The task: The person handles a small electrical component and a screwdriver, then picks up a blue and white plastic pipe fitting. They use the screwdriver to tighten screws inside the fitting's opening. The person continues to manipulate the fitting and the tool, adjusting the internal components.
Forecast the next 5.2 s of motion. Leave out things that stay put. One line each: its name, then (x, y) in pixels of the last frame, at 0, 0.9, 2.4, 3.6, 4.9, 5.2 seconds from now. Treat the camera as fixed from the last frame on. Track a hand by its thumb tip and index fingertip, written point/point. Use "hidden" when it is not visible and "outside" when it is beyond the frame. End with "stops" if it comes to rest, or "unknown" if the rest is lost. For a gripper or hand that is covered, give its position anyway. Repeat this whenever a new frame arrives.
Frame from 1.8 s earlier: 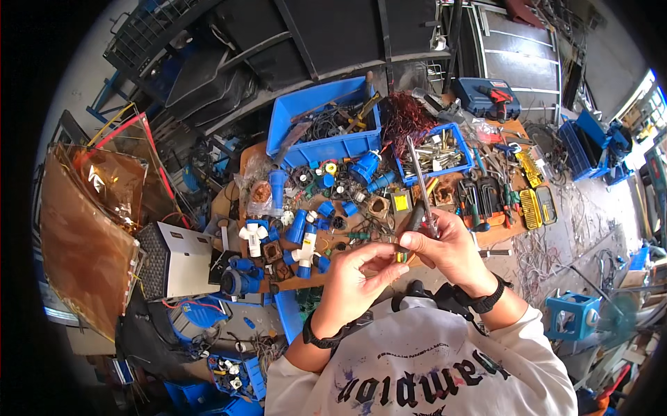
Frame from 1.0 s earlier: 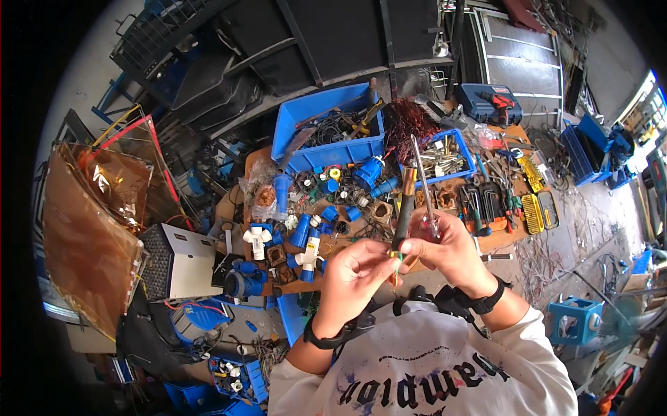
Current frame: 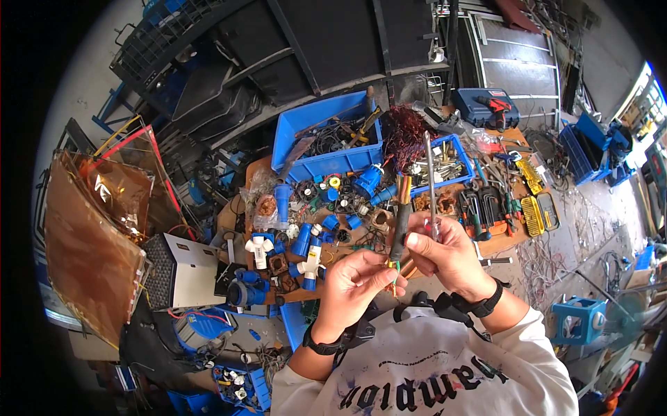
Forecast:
red-handled screwdriver: (434, 206) (428, 208) (418, 219) (411, 247) (376, 254) (358, 275)
short black cable piece: (400, 227) (403, 241) (394, 236) (372, 256) (333, 255) (329, 279)
left hand: (393, 271)/(392, 269) (403, 274)/(395, 257) (390, 276)/(404, 274) (370, 264)/(373, 246) (297, 238)/(317, 245) (305, 261)/(314, 277)
right hand: (407, 234)/(398, 232) (395, 260)/(402, 250) (395, 253)/(397, 259) (392, 283)/(394, 272) (361, 275)/(368, 262) (357, 285)/(360, 277)

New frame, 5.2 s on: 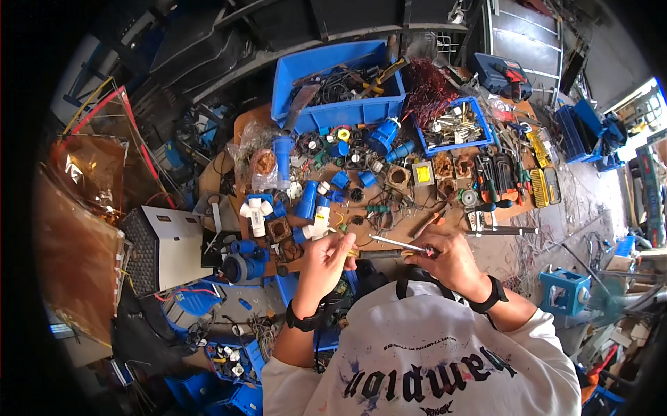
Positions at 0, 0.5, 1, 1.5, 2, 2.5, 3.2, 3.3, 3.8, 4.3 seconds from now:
red-handled screwdriver: (412, 248) (378, 269) (393, 256) (472, 248) (501, 300) (533, 296) (537, 313) (540, 304) (568, 226) (518, 201)
short black cable piece: (377, 254) (353, 273) (355, 264) (451, 230) (497, 282) (536, 279) hidden hidden hidden hidden
left hand: (348, 234)/(354, 251) (331, 264)/(338, 279) (322, 248)/(344, 265) (328, 220)/(333, 226) (326, 209)/(328, 215) (323, 215)/(323, 221) (342, 216)/(342, 222) (342, 221)/(341, 226) (331, 237)/(331, 239) (344, 216)/(338, 208)
right hand: (410, 259)/(414, 249) (379, 279)/(382, 268) (378, 281)/(381, 274) (457, 256)/(451, 257) (495, 291)/(490, 297) (526, 290)/(522, 292) (535, 305)/(533, 305) (537, 296)/(534, 295) (570, 233)/(565, 230) (507, 216)/(503, 217)

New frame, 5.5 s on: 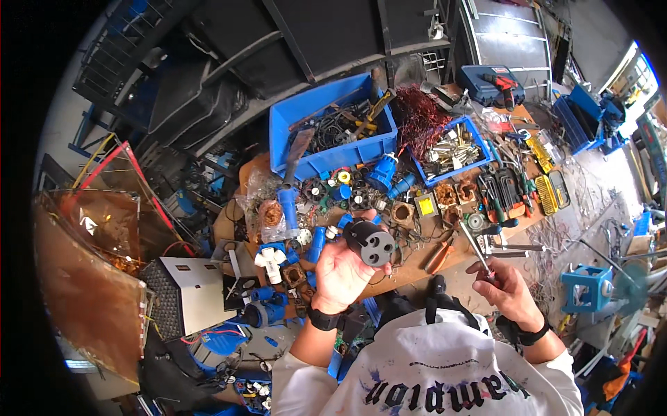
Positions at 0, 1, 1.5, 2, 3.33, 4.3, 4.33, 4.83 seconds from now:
red-handled screwdriver: (482, 260) (521, 228) (522, 207) (537, 223) (517, 253) (522, 244) (522, 243) (482, 235)
black cylindrical socket insert: (370, 242) (480, 261) (503, 248) (499, 254) (483, 266) (484, 263) (484, 263) (453, 260)
left hand: (335, 239)/(370, 212) (441, 262)/(461, 239) (458, 265)/(465, 262) (465, 261)/(465, 278) (440, 257)/(463, 249) (453, 263)/(467, 239) (451, 260)/(465, 239) (437, 264)/(453, 251)
right hand: (474, 287)/(471, 276) (499, 271)/(502, 233) (528, 238)/(512, 232) (517, 263)/(514, 220) (489, 291)/(506, 249) (488, 290)/(509, 243) (488, 290)/(509, 242) (465, 279)/(473, 241)

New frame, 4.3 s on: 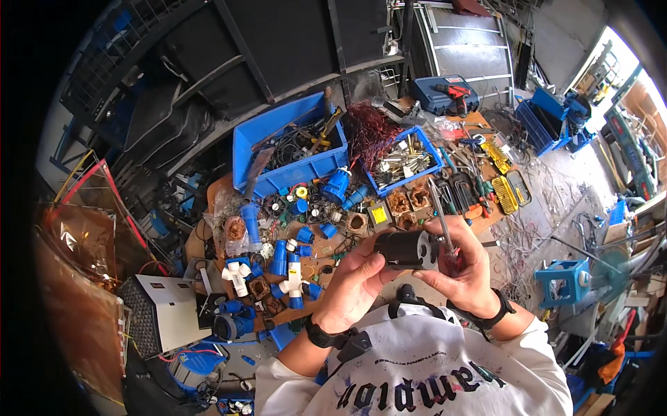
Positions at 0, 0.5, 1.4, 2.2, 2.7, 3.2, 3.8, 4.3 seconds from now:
red-handled screwdriver: (444, 229) (415, 229) (446, 269) (439, 271) (436, 268) (447, 277) (420, 262) (444, 280)
black cylindrical socket insert: (407, 251) (387, 255) (316, 251) (304, 250) stops
blue tapered plug housing: (278, 258) (278, 258) (278, 258) (278, 258) (278, 258) (277, 253) (271, 242) (278, 257)
left hand: (374, 250)/(393, 232) (373, 259)/(392, 248) (324, 257)/(313, 244) (321, 299)/(310, 286) (300, 282)/(285, 276) (287, 265)/(272, 258) (284, 258)/(259, 243) (287, 270)/(271, 260)
right hand: (415, 277)/(429, 228) (402, 272)/(407, 236) (436, 294)/(442, 280) (431, 292)/(434, 279) (431, 289)/(434, 277) (437, 294)/(444, 283) (416, 287)/(418, 272) (435, 297)/(440, 285)

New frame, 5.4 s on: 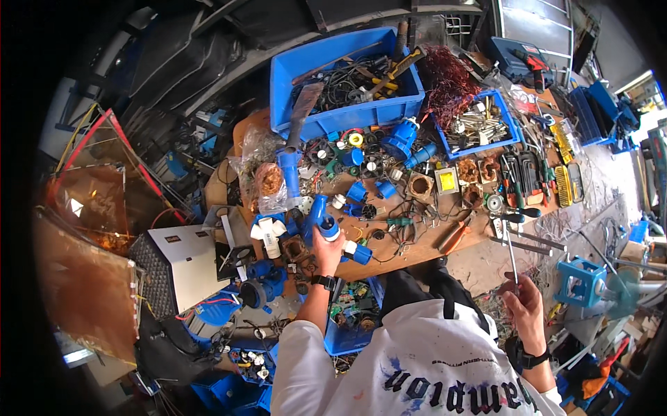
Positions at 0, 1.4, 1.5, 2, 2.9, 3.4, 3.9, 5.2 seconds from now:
red-handled screwdriver: (514, 268) (575, 266) (585, 261) (590, 252) (584, 244) (557, 334) outside outside
blue and white multi-way fitting: (337, 239) (494, 295) (482, 292) (402, 288) (389, 323) (367, 331) (373, 352) (376, 359)
left hand: (343, 231)/(328, 225) (504, 284)/(488, 275) (489, 279)/(463, 269) (355, 303)/(351, 285) (404, 323)/(369, 318) (409, 337)/(388, 334) (425, 358)/(409, 357) (426, 365)/(415, 366)
right hand: (505, 293)/(507, 277) (572, 286)/(577, 271) (583, 282)/(585, 269) (593, 278)/(591, 253) (585, 268)/(593, 249) (590, 353)/(610, 298) unknown

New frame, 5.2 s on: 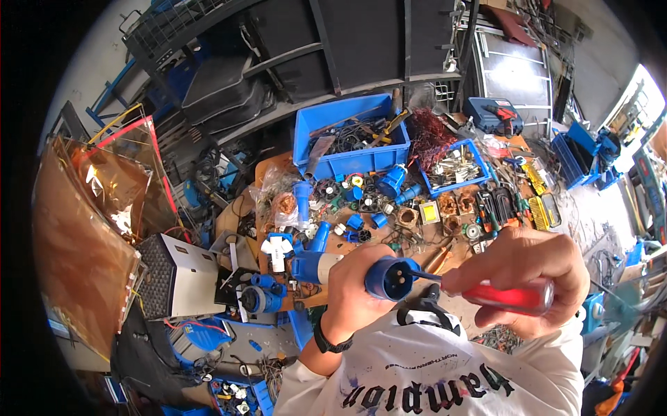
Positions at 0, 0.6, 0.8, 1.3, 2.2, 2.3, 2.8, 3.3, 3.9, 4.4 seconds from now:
red-handled screwdriver: (485, 292) (477, 276) (478, 279) (470, 285) (462, 268) (462, 269) (463, 270) (471, 266) (466, 276) (468, 271)
right hand: (472, 326)/(488, 286) (460, 329)/(514, 258) (465, 323)/(512, 259) (467, 325)/(483, 276) (467, 307)/(479, 256) (464, 307)/(477, 252) (488, 300)/(507, 255) (489, 297)/(511, 261) (500, 297)/(513, 276) (486, 299)/(511, 263)

